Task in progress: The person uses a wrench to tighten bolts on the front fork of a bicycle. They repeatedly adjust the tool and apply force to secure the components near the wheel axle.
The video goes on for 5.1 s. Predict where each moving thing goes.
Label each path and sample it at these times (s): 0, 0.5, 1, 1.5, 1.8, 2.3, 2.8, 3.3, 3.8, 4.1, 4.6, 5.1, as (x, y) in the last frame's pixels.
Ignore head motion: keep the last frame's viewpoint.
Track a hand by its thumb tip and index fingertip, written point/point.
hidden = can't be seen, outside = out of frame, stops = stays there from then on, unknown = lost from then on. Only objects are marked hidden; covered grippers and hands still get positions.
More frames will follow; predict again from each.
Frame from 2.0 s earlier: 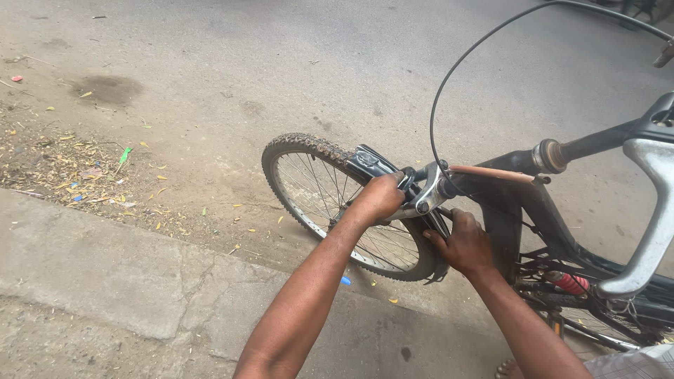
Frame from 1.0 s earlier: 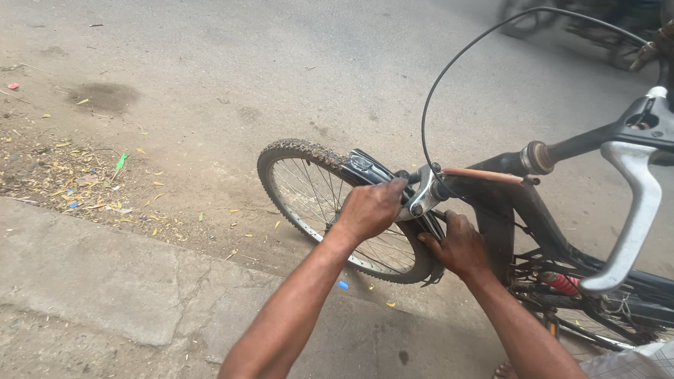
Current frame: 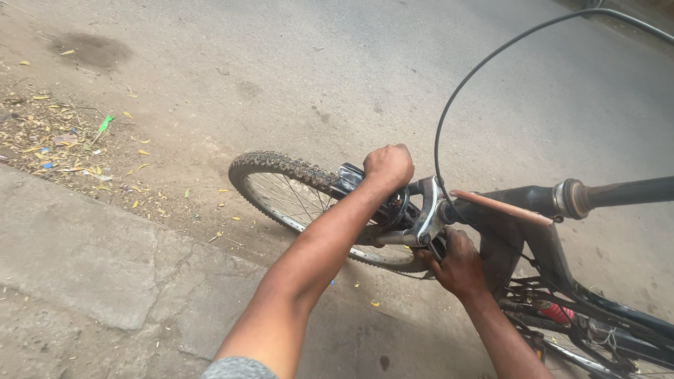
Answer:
silver open-end wrench: hidden hidden hidden hidden hidden hidden hidden (379, 247) (368, 231) (383, 228) (394, 228) (392, 240)
black bicycle: (505, 212) (497, 210) (497, 216) (493, 214) (491, 215) (497, 219) stops
left hand: (401, 162)/(399, 161) (391, 161)/(392, 155) (391, 211)/(388, 204) (391, 218)/(388, 215) (393, 220)/(389, 216) (391, 222)/(387, 216) (377, 221)/(380, 212) (370, 262)/(373, 234) (361, 250)/(360, 247) (374, 255)/(377, 231) (396, 264)/(389, 230) (398, 272)/(396, 246)
right hand: (420, 252)/(445, 227) (427, 251)/(441, 230) (426, 261)/(431, 242) (433, 255)/(447, 223) (425, 246)/(443, 219) (431, 231)/(433, 216) stops

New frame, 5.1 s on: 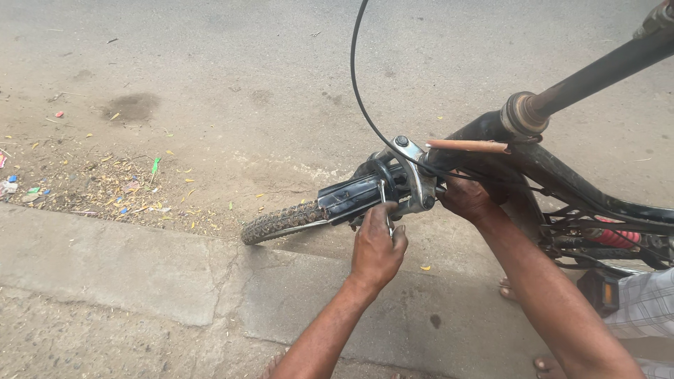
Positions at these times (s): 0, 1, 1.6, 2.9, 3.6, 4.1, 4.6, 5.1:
silver open-end wrench: (384, 202) (369, 172) (342, 176) (380, 187) (387, 196) (372, 178) stops
left hand: (397, 230)/(390, 207) (369, 144)/(358, 162) (323, 175)/(319, 172) (382, 219)/(374, 190) (414, 213)/(407, 206) (361, 143)/(359, 143) (355, 142)/(349, 149) (354, 141)/(350, 147)

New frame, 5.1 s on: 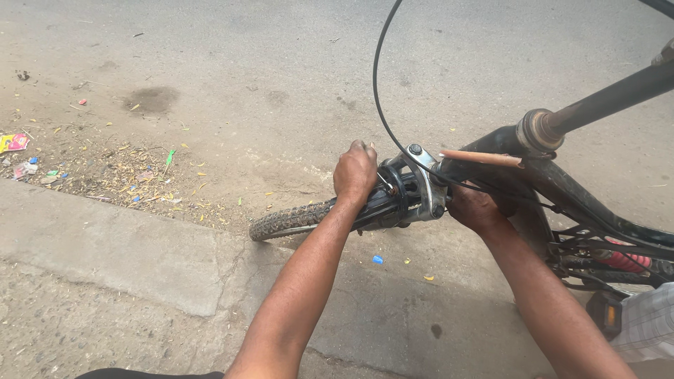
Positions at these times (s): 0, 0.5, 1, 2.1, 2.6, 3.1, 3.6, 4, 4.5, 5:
silver open-end wrench: (382, 181) (378, 178) (356, 173) (391, 206) (389, 206) (394, 198) (392, 209) (393, 177) (384, 173) (382, 175)
left hand: (369, 145)/(364, 151) (362, 147)/(360, 151) (342, 168)/(339, 159) (392, 237)/(383, 207) (388, 233)/(382, 205) (401, 227)/(386, 200) (408, 226)/(403, 210) (395, 162)/(393, 156) (379, 148)/(371, 159) (367, 150)/(362, 152)

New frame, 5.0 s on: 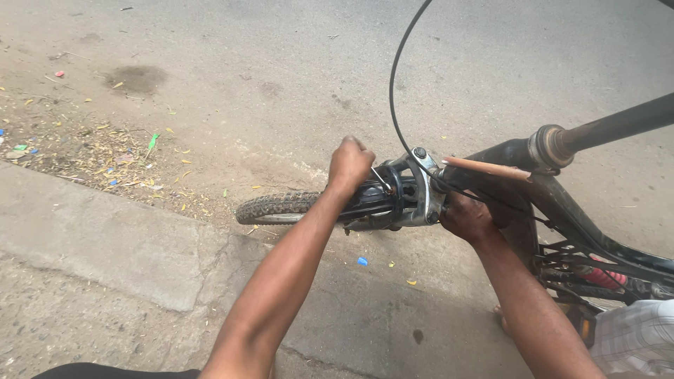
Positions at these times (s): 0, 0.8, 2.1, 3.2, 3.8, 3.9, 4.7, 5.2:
silver open-end wrench: (379, 179) (378, 212) (392, 203) (384, 184) (371, 144) (369, 143) (360, 160) (357, 184)
metal pliers: hidden hidden hidden hidden (436, 217) (435, 218) (428, 218) (438, 234)
left hand: (367, 153)/(361, 154) (376, 224)/(369, 217) (406, 224)/(400, 227) (383, 152)/(376, 152) (377, 146)/(373, 142) (378, 143)/(372, 141) (363, 138)/(359, 139) (367, 189)/(360, 186)
right hand: (437, 198)/(433, 181) (434, 197)/(432, 181) (432, 205)/(432, 192) (425, 205)/(428, 185) (447, 221)/(449, 186) (444, 226)/(446, 194) (423, 239)/(425, 239) (436, 246)/(427, 245)

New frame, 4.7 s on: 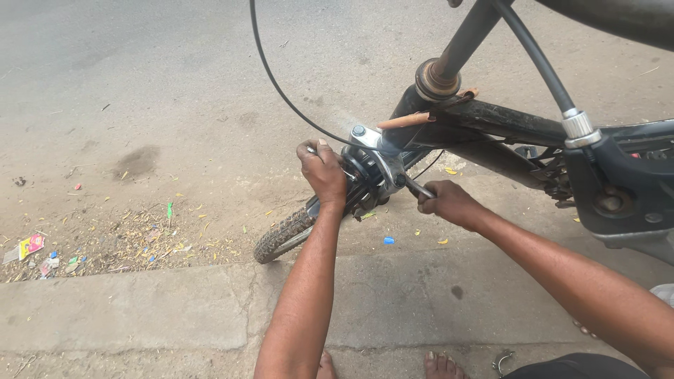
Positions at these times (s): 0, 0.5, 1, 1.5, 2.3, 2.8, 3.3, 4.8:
silver open-end wrench: (329, 162) (334, 184) (345, 186) (343, 175) (342, 173) (343, 181) (343, 180) hidden
metal pliers: (417, 187) (428, 199) (428, 196) (427, 184) (421, 180) (416, 172) hidden hidden
left hand: (322, 142)/(321, 145) (344, 184)/(340, 184) (357, 179)/(350, 178) (356, 174)/(357, 178) (357, 175)/(359, 180) (358, 179)/(360, 184) (358, 183)/(360, 188) (358, 146)/(372, 175)
right hand: (420, 209)/(423, 207) (428, 212)/(424, 213) (447, 217)/(427, 208) (442, 203)/(426, 192) (443, 193)/(423, 184) (426, 167)/(401, 144) (399, 153)/(396, 143) (403, 154)/(387, 144)

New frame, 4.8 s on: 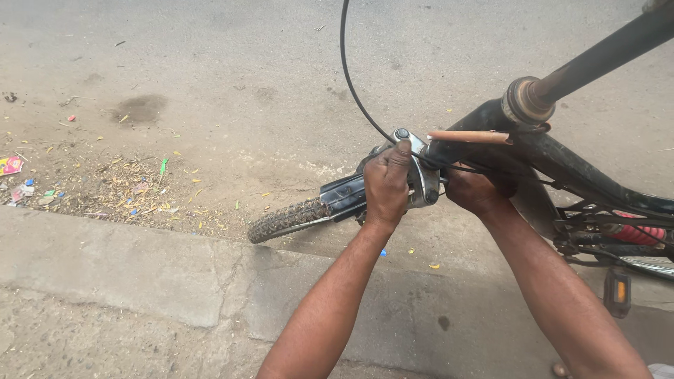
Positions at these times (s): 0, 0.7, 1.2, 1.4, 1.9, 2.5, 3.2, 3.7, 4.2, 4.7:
silver open-end wrench: hidden (376, 173) (351, 168) (348, 198) (386, 233) (382, 196) (383, 190) stops
left hand: (405, 144)/(408, 176) (364, 112)/(366, 130) (322, 133)/(323, 143) (326, 195)/(329, 199) (367, 242)/(383, 233) (375, 227)/(374, 201) (390, 228)/(380, 199) (391, 221)/(380, 193) (382, 219)/(378, 195) (386, 216)/(379, 186)

